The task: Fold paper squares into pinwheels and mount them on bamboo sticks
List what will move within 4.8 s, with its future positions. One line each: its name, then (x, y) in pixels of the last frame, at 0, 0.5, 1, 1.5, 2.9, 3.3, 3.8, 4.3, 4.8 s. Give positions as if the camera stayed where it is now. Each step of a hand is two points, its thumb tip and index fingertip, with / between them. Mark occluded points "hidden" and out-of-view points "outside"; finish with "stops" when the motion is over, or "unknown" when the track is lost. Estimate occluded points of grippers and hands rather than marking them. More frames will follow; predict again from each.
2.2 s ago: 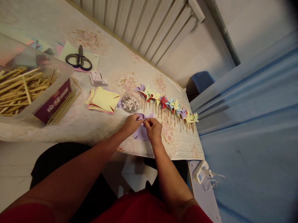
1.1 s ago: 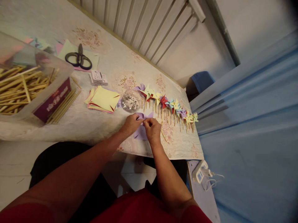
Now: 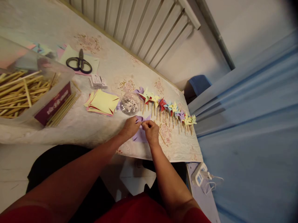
right hand: (144, 123)/(143, 126) (144, 123)/(142, 125) (143, 123)/(142, 126) (143, 123)/(142, 125) (142, 122)/(141, 125) (142, 122)/(141, 125) (142, 121)/(140, 124) (141, 121)/(147, 120) (142, 122)/(144, 125)

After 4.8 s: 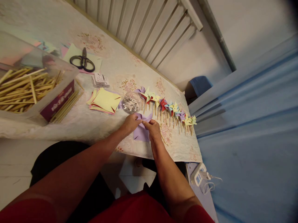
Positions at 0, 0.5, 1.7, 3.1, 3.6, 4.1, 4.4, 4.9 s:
purple paper pinwheel: (143, 119) (143, 119) (139, 120) (123, 130) stops
bamboo stick: (162, 138) (162, 138) (162, 138) (162, 138) (162, 138) (161, 132) (159, 133) (170, 133)
left hand: (142, 121)/(138, 122) (142, 121)/(142, 121) (141, 122)/(139, 119) (126, 131)/(124, 128) (125, 131)/(124, 127) (126, 131)/(125, 127) (125, 131)/(124, 127) (125, 130)/(123, 127)
right hand: (143, 121)/(144, 124) (143, 122)/(143, 121) (160, 138)/(157, 137) (156, 141)/(153, 142) (155, 141)/(152, 142) (162, 137)/(161, 136) (163, 138)/(160, 138) (166, 139)/(164, 140)

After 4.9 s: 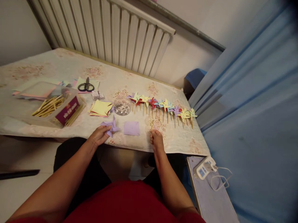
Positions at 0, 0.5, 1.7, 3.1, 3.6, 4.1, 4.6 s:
bamboo stick: (152, 125) (152, 123) (154, 120) (152, 131) (149, 129) (148, 136) (148, 139)
right hand: (152, 131)/(151, 132) (148, 132)/(152, 121) (150, 126)/(152, 125) (157, 134)/(156, 133) (149, 128)/(147, 128) (145, 130)/(144, 127) (145, 129)/(145, 130)

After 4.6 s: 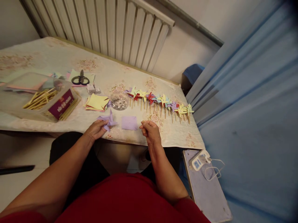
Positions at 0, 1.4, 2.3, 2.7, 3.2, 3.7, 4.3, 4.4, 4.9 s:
bamboo stick: (146, 133) (146, 137) (146, 138) stops

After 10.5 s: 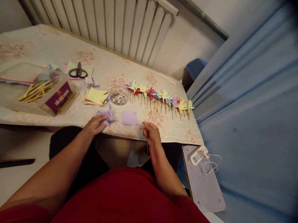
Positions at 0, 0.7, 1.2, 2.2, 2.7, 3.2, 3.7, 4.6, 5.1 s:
purple paper pinwheel: (108, 115) (128, 114) (129, 110) (126, 112) stops
bamboo stick: (147, 137) (144, 133) (135, 121) (130, 120) stops
left hand: (109, 117)/(109, 113) (129, 114)/(130, 112) (129, 110)/(131, 110) (128, 111)/(126, 112) stops
right hand: (144, 125)/(144, 123) (143, 120)/(143, 122) (135, 113)/(135, 112) (129, 112)/(130, 112) stops

